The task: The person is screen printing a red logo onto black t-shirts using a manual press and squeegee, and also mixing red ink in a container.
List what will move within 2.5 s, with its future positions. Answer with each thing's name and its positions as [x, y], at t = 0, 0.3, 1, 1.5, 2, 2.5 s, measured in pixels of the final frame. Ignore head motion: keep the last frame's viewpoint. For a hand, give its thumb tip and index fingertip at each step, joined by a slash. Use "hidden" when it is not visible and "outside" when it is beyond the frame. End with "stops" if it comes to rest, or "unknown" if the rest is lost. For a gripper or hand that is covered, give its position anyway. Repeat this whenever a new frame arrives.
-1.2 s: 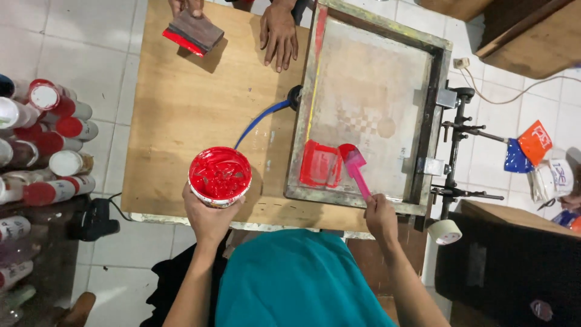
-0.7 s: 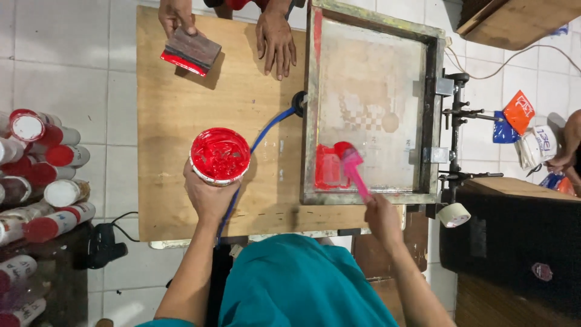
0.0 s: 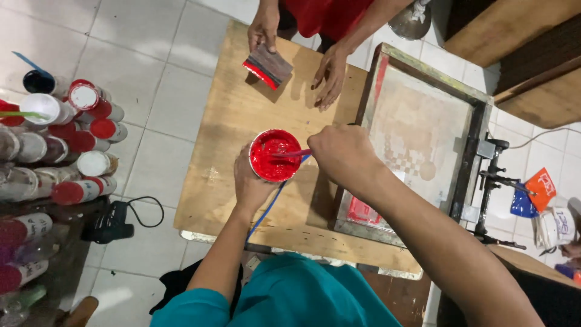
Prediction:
white tub of red ink: [275, 156] [275, 159] [285, 144] [285, 144] [285, 144] hidden
pink plastic spatula: [292, 155] [276, 151] [276, 102] [276, 102] hidden hidden
left hand: [290, 175]/[257, 140] [281, 188]/[243, 157] [274, 221]/[252, 203] [343, 250]/[319, 234] [310, 299]/[286, 299] [331, 280]/[305, 273]
right hand: [325, 153]/[328, 157] [294, 132]/[298, 134] [436, 220]/[430, 222] [477, 207]/[468, 210] [455, 201]/[444, 198] [454, 197]/[441, 201]

